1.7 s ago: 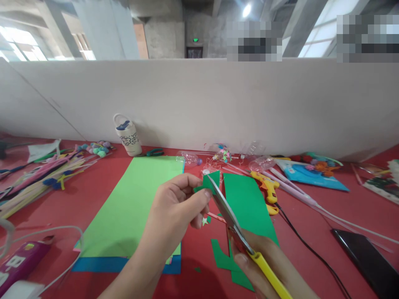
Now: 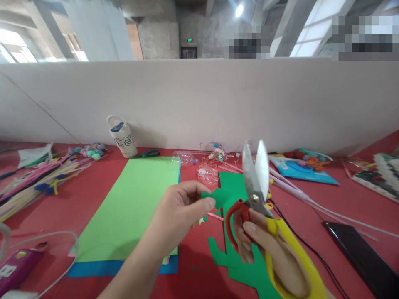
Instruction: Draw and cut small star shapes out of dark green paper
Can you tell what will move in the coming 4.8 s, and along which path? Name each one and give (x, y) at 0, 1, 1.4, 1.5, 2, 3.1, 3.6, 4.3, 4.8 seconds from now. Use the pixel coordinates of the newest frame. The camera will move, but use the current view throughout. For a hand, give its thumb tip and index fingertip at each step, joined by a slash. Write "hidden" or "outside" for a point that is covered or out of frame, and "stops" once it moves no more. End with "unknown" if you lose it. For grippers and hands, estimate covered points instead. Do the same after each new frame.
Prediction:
large scissors with yellow and red handles: (262, 213) (251, 230) (244, 236) (243, 236) (242, 236) (240, 237) stops
small dark green paper cutout: (216, 198) (201, 184) (196, 180) (196, 180) (199, 183) stops
left hand: (215, 199)/(213, 203) (204, 189)/(203, 193) (198, 186)/(198, 191) (199, 186)/(198, 190) (204, 190)/(205, 194) (211, 193)/(209, 196) (211, 192)/(207, 197) (208, 190)/(206, 195) (207, 190)/(205, 196)
right hand: (237, 220)/(246, 244) (245, 247)/(238, 246) (235, 259)/(232, 252) (234, 259)/(231, 252) (229, 257)/(231, 253) (233, 256)/(230, 253) (231, 250)/(231, 254) (230, 248)/(230, 254) (231, 251)/(228, 257)

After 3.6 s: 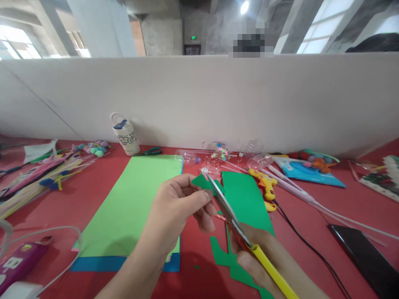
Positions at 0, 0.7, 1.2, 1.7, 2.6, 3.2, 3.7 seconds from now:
large scissors with yellow and red handles: (244, 238) (245, 237) (244, 237) (244, 237) (244, 237) (244, 237) (278, 216)
small dark green paper cutout: (205, 184) (206, 183) (204, 184) (204, 184) (205, 183) (205, 183) (232, 210)
left hand: (216, 192)/(212, 197) (213, 189)/(211, 194) (212, 189)/(210, 196) (212, 189)/(208, 196) (212, 189)/(209, 197) (211, 188)/(208, 194) (227, 211)/(221, 216)
right hand: (236, 252)/(235, 254) (235, 249)/(234, 254) (236, 252)/(232, 257) (235, 253)/(232, 255) (234, 251)/(231, 252) (232, 260)/(232, 254) (249, 217)/(261, 244)

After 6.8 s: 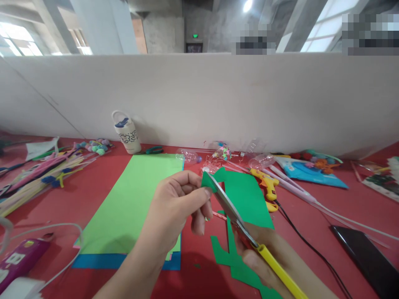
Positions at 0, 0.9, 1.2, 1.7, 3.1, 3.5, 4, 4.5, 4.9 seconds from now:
large scissors with yellow and red handles: (249, 238) (249, 237) (249, 237) (249, 237) (279, 227) (284, 224) (281, 221) (280, 222) (305, 221)
small dark green paper cutout: (212, 179) (212, 179) (212, 179) (212, 178) (255, 222) (255, 223) (244, 200) (239, 210) (251, 224)
left hand: (214, 192)/(205, 196) (213, 190)/(204, 195) (214, 190)/(203, 195) (211, 189)/(204, 193) (260, 225)/(250, 227) (252, 219)/(244, 222) (237, 198)/(233, 204) (241, 207)/(234, 211) (260, 230)/(251, 233)
right hand: (241, 261)/(245, 265) (239, 251)/(247, 256) (240, 251)/(249, 256) (240, 250)/(253, 255) (241, 226)/(243, 233) (247, 229)/(252, 235) (248, 227)/(252, 237) (248, 224)/(255, 241) (261, 219)/(266, 232)

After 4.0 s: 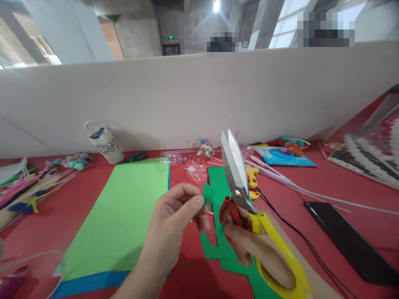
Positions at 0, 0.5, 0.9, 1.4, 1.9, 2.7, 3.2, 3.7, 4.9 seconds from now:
large scissors with yellow and red handles: (248, 209) (247, 210) (265, 206) (231, 225) (237, 216) (264, 215) (269, 212) (229, 232) (228, 235)
small dark green paper cutout: (212, 195) (210, 205) (223, 217) (177, 185) (189, 201) (221, 223) (228, 211) (173, 178) (181, 184)
left hand: (206, 194)/(203, 202) (211, 203)/(206, 207) (230, 221)/(223, 225) (180, 189)/(179, 194) (192, 203)/(188, 207) (218, 227)/(212, 229) (228, 218)/(220, 221) (172, 189)/(168, 190) (178, 196)/(173, 200)
right hand: (220, 221)/(226, 229) (220, 218)/(230, 231) (229, 210)/(237, 222) (222, 243)/(220, 237) (218, 222)/(224, 240) (227, 224)/(232, 231) (228, 214)/(238, 229) (220, 258)/(225, 249) (215, 252)/(232, 253)

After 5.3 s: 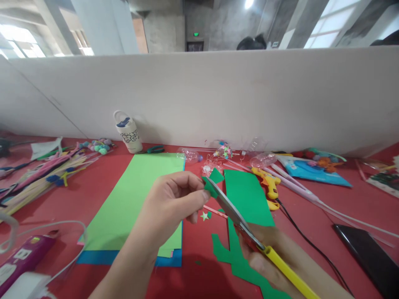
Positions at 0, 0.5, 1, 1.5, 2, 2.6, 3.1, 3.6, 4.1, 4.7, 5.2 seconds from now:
large scissors with yellow and red handles: (256, 241) (255, 240) (254, 239) (253, 239) (272, 227) (292, 215) (296, 218) (300, 218) (294, 219) (290, 221) (295, 223)
small dark green paper cutout: (213, 182) (212, 182) (212, 181) (211, 181) (208, 175) (258, 218) (249, 218) (248, 214) (248, 225) (253, 231) (250, 220)
left hand: (211, 193)/(203, 196) (210, 192)/(203, 196) (208, 193)/(200, 198) (208, 192)/(200, 198) (203, 185)/(201, 189) (261, 227)/(253, 227) (255, 222)/(244, 221) (259, 222)/(252, 226) (252, 234)/(252, 238) (251, 233)/(247, 235) (253, 224)/(244, 224)

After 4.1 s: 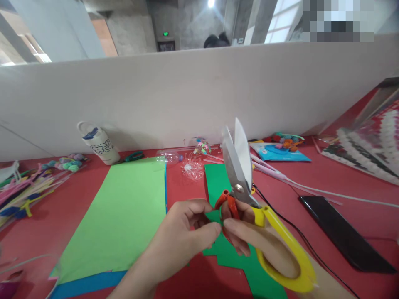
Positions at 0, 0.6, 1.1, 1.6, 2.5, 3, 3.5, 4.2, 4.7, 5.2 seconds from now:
large scissors with yellow and red handles: (251, 203) (251, 205) (254, 206) (259, 204) hidden hidden (225, 231) stops
small dark green paper cutout: (215, 218) (221, 221) (217, 212) (220, 210) (174, 183) (176, 185) stops
left hand: (219, 225)/(219, 229) (217, 225)/(214, 227) (217, 216)/(209, 218) (223, 221)/(216, 217) (171, 190)/(167, 194) (174, 194)/(170, 199) (174, 193)/(170, 199) (174, 193)/(168, 200) stops
right hand: (220, 218)/(227, 226) (220, 223)/(224, 223) (218, 215)/(223, 218) (219, 207)/(227, 213) unknown

